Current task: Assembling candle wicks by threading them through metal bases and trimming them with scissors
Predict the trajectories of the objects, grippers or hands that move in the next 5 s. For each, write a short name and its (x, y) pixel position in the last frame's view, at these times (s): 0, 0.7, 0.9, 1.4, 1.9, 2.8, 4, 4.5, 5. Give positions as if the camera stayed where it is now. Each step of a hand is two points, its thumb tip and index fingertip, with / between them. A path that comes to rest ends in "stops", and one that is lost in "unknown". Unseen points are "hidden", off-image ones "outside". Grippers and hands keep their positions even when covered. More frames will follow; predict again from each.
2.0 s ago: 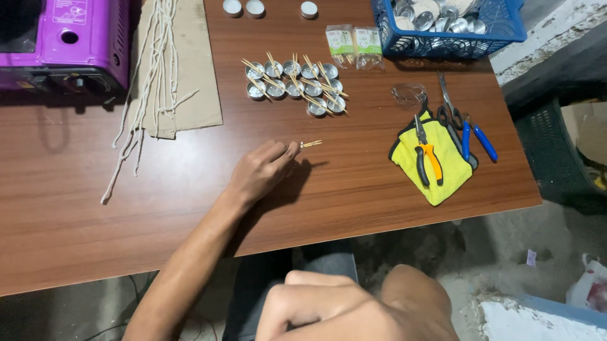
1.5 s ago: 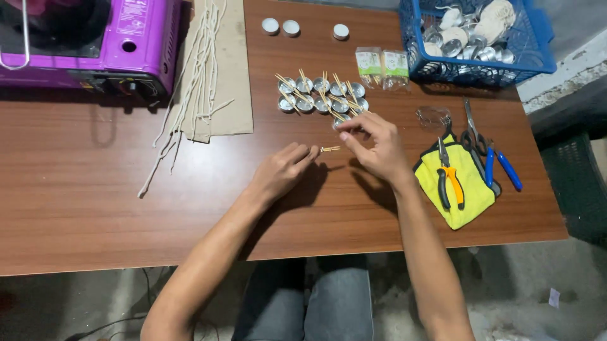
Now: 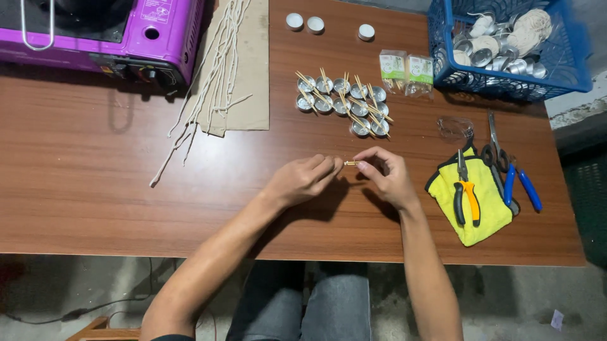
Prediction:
yellow and black needle-nose pliers: (465, 186) (465, 186) (465, 186) (465, 186) (465, 186) (465, 186) (417, 206) (363, 205) (361, 202)
left hand: (335, 169)/(339, 165) (329, 171)/(335, 165) (329, 169)/(335, 166) (327, 168)/(335, 165) (334, 169)/(337, 166) (335, 157)/(329, 170) (330, 161)/(327, 177) (336, 167)/(331, 182) (338, 171)/(331, 184)
right hand: (355, 166)/(350, 159) (351, 168)/(350, 162) (354, 166)/(351, 165) (351, 166)/(349, 164) (352, 166)/(349, 167) (363, 158)/(360, 161) (430, 208)/(428, 234) (368, 212)/(349, 212) (366, 206)/(347, 219)

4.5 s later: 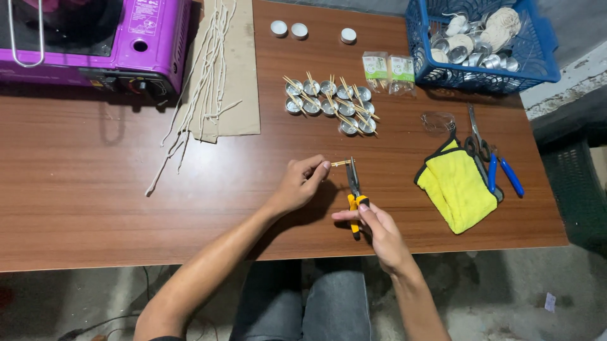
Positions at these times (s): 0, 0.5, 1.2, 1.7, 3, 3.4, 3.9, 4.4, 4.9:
yellow and black needle-nose pliers: (358, 199) (355, 196) (355, 197) (356, 197) (350, 197) (350, 199) (354, 199) (362, 199) (406, 191)
right hand: (362, 205)/(344, 208) (360, 200)/(343, 214) (344, 206)/(339, 203) (346, 216)/(340, 210) (342, 219)/(326, 210) (346, 224)/(328, 212) (343, 220)/(343, 211) (362, 225)/(340, 203) (397, 211)/(381, 184)

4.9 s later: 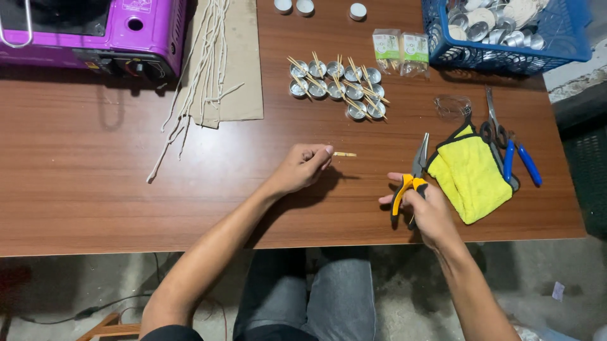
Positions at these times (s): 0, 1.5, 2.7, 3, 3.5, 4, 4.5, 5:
toothpick pair with wick: (340, 153) (346, 166) (349, 168) (349, 169) (345, 163) (344, 157) stops
yellow and black needle-nose pliers: (414, 181) (394, 176) (396, 177) (396, 178) (400, 175) (393, 191) (366, 192) (360, 192)
left hand: (332, 147)/(324, 168) (339, 160)/(328, 181) (342, 162)/(334, 182) (342, 162)/(334, 182) (339, 156)/(327, 179) (333, 151)/(331, 174) stops
right hand: (404, 202)/(388, 174) (404, 190)/(397, 167) (393, 178)/(407, 176) (394, 178)/(406, 177) (401, 180)/(405, 163) (385, 212)/(369, 192) (361, 212)/(345, 195) (359, 213)/(339, 194)

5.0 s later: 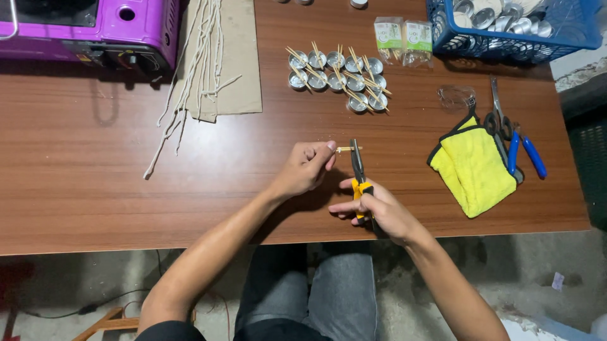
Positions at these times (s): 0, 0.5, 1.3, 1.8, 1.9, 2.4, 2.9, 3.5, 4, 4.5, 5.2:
yellow and black needle-nose pliers: (361, 187) (360, 183) (366, 177) (367, 183) (364, 184) (361, 183) (363, 183) (359, 180) (357, 179) (359, 175) (360, 173)
right hand: (360, 208)/(339, 188) (357, 200)/(338, 190) (362, 192)/(349, 185) (369, 199)/(349, 177) (368, 200)/(348, 178) (365, 199)/(345, 184) (363, 198)/(344, 186) (351, 193)/(346, 196) (353, 193)/(338, 191) (352, 186)/(347, 186) (357, 185)/(339, 181)

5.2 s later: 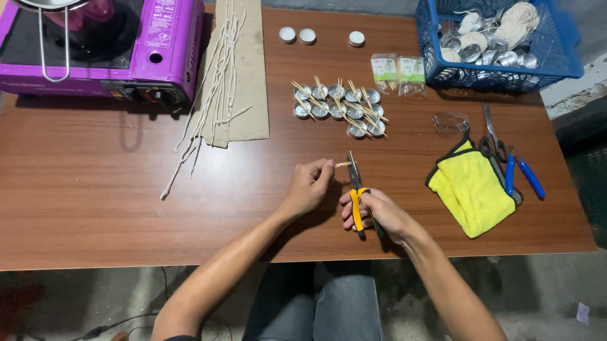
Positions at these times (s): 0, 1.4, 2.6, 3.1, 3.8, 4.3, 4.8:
toothpick pair with wick: (340, 165) (322, 145) (333, 155) (334, 153) (332, 151) (330, 148) (303, 131)
yellow and black needle-nose pliers: (359, 193) (466, 153) stops
left hand: (331, 163)/(331, 182) (312, 144)/(310, 166) (322, 151)/(322, 169) (321, 150)/(318, 167) (319, 150)/(318, 169) (319, 147)/(319, 167) (289, 137)/(297, 156)
right hand: (357, 205)/(341, 201) (457, 158)/(472, 147) (346, 156)/(342, 152) (347, 157)/(346, 153) (503, 51)/(493, 50) (494, 35)/(481, 44) (359, 131)/(348, 125)

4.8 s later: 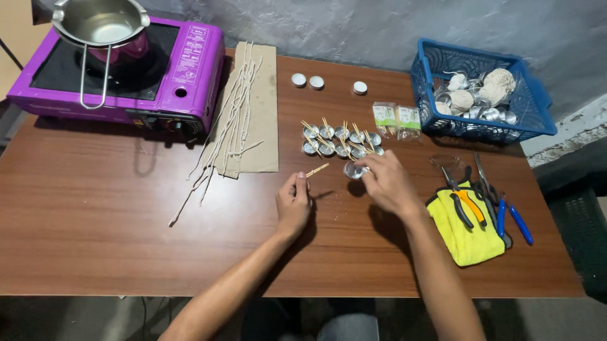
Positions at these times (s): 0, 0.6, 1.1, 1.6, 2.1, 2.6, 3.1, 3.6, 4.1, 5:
toothpick pair with wick: (315, 170) (331, 186) (339, 190) (345, 177) (344, 177) (344, 177) (346, 169) stops
aluminium tealight cup: (354, 170) (341, 180) (341, 180) (341, 180) (341, 180) (342, 178) (345, 171) stops
left hand: (301, 175)/(307, 194) (322, 183)/(321, 201) (325, 185)/(324, 203) (322, 180)/(328, 196) (318, 181)/(324, 195) (317, 180)/(323, 194) (318, 181)/(323, 194) (318, 180)/(324, 195) (313, 179)/(318, 193) (321, 195)/(310, 199)
right hand: (367, 174)/(356, 168) (357, 184)/(352, 179) (352, 191)/(351, 190) (360, 186)/(360, 185) (356, 188)/(357, 184) (341, 193)/(341, 191) (340, 185)/(339, 183) (342, 185)/(341, 183) (350, 202)/(350, 201) (364, 211)/(370, 222)

